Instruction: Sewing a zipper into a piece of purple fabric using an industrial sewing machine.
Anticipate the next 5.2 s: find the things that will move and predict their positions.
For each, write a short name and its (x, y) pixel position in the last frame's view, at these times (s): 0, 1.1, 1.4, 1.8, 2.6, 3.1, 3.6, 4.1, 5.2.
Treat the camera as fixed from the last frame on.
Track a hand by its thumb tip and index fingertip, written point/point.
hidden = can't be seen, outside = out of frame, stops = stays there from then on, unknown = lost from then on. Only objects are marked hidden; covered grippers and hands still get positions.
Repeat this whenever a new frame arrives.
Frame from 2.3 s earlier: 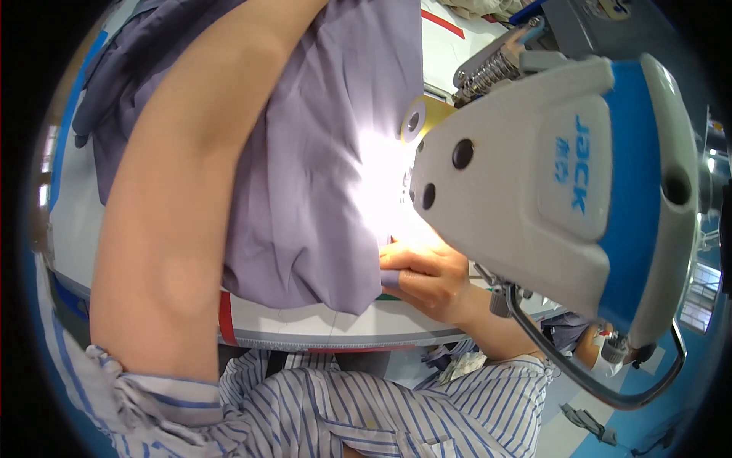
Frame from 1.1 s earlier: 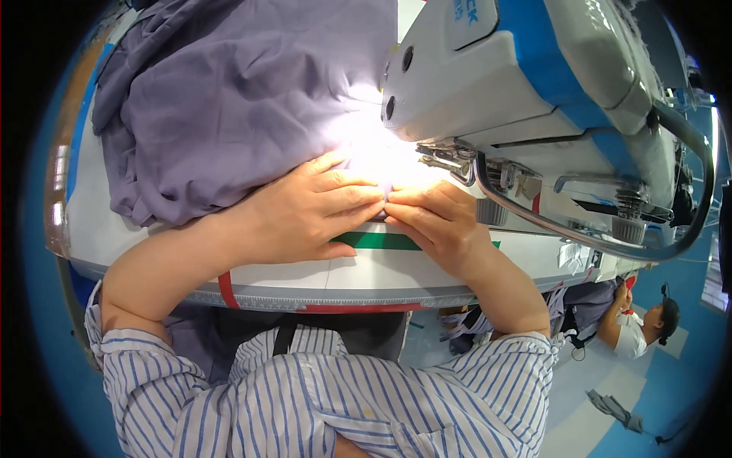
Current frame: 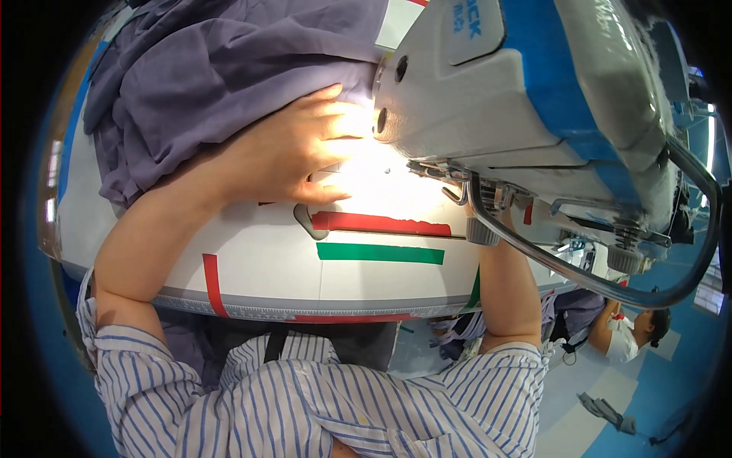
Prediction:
purple fabric piece: (229, 80) (157, 188) (145, 272) (170, 400) (246, 298) (218, 286) (272, 304) (282, 311) (239, 285)
left hand: (335, 196)/(353, 156) (133, 329)/(122, 318) (303, 287)/(277, 230) outside (184, 216)/(180, 173) (351, 248)/(330, 234) (328, 223)/(333, 202) (343, 251)/(344, 244) (51, 197)/(57, 189)
right hand: (458, 163)/(459, 150) (405, 201)/(407, 193) (410, 206)/(410, 203) (227, 345)/(185, 342) (339, 218)/(356, 204) (387, 213)/(373, 198) (350, 233)/(359, 206) (370, 223)/(365, 208) (445, 278)/(440, 262)

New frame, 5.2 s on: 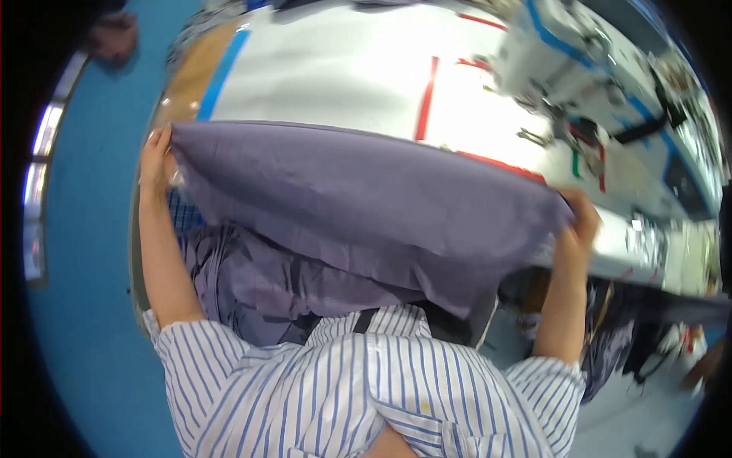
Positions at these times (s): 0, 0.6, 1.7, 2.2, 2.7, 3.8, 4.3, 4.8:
purple fabric piece: (366, 206) (410, 218) (411, 200) (409, 194) (409, 185) (395, 195) (378, 215) (367, 193)
left hand: (170, 128)/(177, 126) (497, 166)/(497, 153) (485, 132)/(462, 124) (480, 115)/(471, 112) (475, 116)/(468, 110) (421, 191)/(436, 139) (408, 178)/(428, 135) (414, 279)/(402, 277)
right hand: (550, 209)/(545, 191) (507, 190)/(500, 172) (493, 144)/(496, 144) (500, 147)/(498, 136) (528, 145)/(530, 133) (562, 166)/(565, 167) (412, 315)/(415, 310) (405, 317)/(416, 311)

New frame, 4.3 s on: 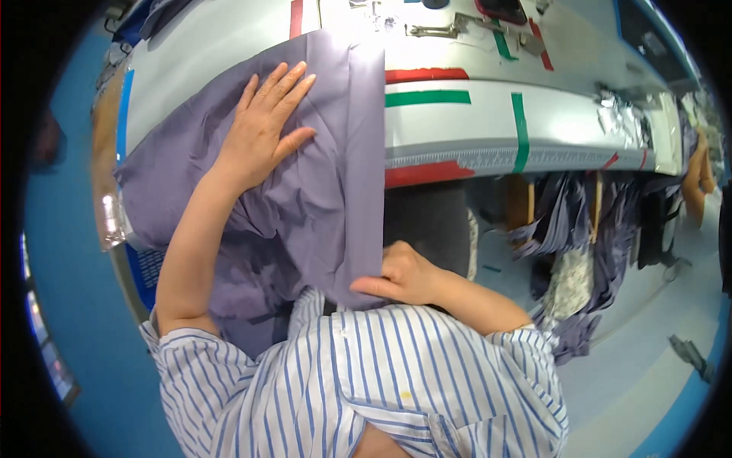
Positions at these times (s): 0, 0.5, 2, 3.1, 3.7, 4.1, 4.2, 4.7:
purple fabric piece: (286, 183) (267, 166) (271, 167) (294, 161) (314, 139) (311, 127) (309, 124) (310, 100)
left hand: (308, 131)/(309, 78) (356, 235)/(342, 238) (332, 237)/(333, 231) (404, 259)/(390, 258) (347, 14)/outside (342, 3)/(330, 1) outside outside
right hand: (366, 276)/(372, 268) (362, 281)/(375, 269) (381, 231)/(382, 225) (400, 291)/(415, 281) (408, 223)/(393, 214) (408, 211)/(392, 203) (408, 207)/(392, 198) (410, 164)/(396, 151)

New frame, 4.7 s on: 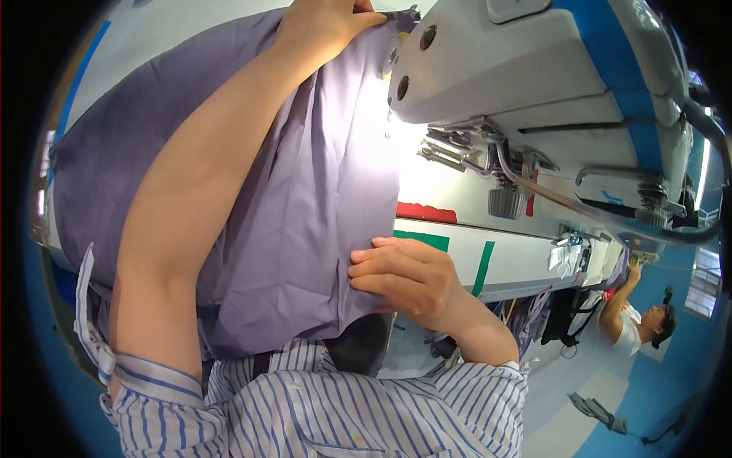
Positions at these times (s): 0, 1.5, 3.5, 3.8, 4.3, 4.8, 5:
purple fabric piece: (280, 183) (193, 199) (221, 321) (214, 348) (196, 361) (252, 258) (271, 236)
left hand: (376, 18)/(357, 16) (142, 144)/(125, 103) (225, 405)/(219, 359) (233, 452)/(226, 440) outside (291, 200)/(310, 176) (365, 78)/(362, 60)
right hand: (370, 297)/(361, 282) (357, 262)/(327, 245) (267, 411)/(260, 407) (268, 429)/(254, 425) (282, 373)/(278, 371) (339, 372)/(337, 366) (343, 363)/(341, 357)

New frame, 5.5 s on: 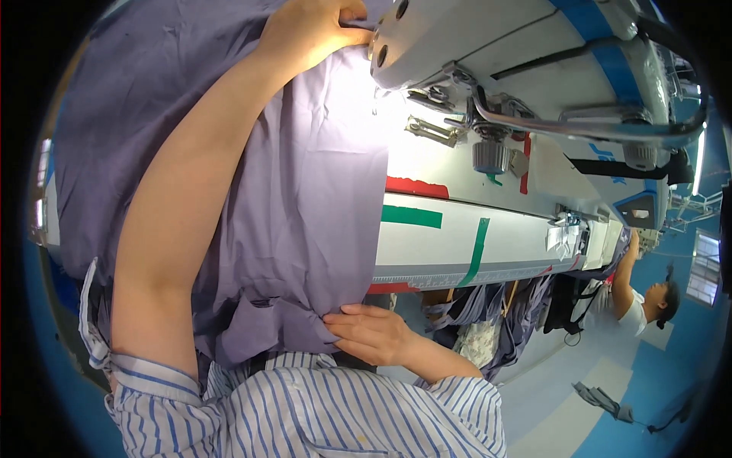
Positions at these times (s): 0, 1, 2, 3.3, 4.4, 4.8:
purple fabric piece: (280, 183) (262, 118) (256, 195) (271, 166) (246, 109) (234, 102)
left hand: (362, 31)/(351, 15) outside (237, 204)/(240, 130) (363, 16)/(342, 6) outside (367, 16)/outside
right hand: (344, 345)/(340, 336) (349, 326)/(350, 321) (337, 346)/(334, 343) (358, 319)/(364, 313) (348, 232)/(342, 214) (365, 209)/(356, 195)

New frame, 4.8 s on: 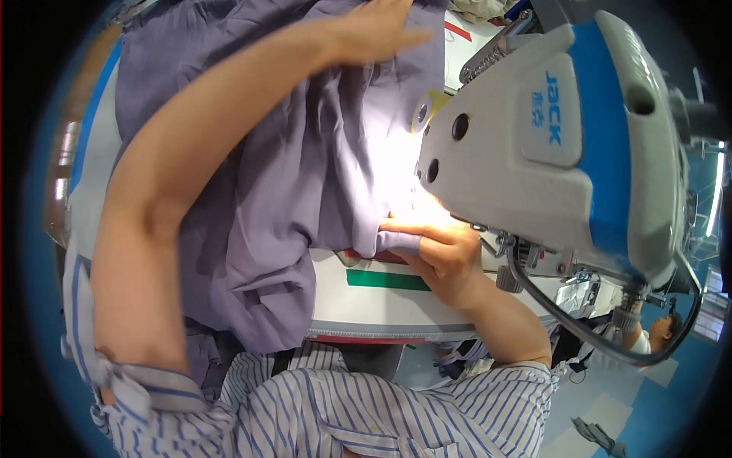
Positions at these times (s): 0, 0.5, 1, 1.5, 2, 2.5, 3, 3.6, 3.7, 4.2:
purple fabric piece: (274, 155) (247, 139) (251, 118) (259, 102) (257, 97) (248, 89) (270, 100) outside stops
left hand: (408, 49)/(416, 19) (363, 260)/(390, 180) (360, 284)/(399, 216) (364, 251)/(399, 189) (367, 218)/(393, 170) (364, 209)/(388, 167) (148, 117)/(160, 103) (179, 168)/(193, 131) (110, 252)/(91, 233) (171, 317)/(171, 310)
right hand: (397, 254)/(390, 242) (394, 232)/(390, 222) (411, 242)/(409, 226) (423, 213)/(417, 194) (485, 175)/(489, 156) (484, 163)/(488, 145) (471, 157)/(471, 143) (493, 158)/(491, 147) (498, 156)/(496, 143) (469, 225)/(464, 215)

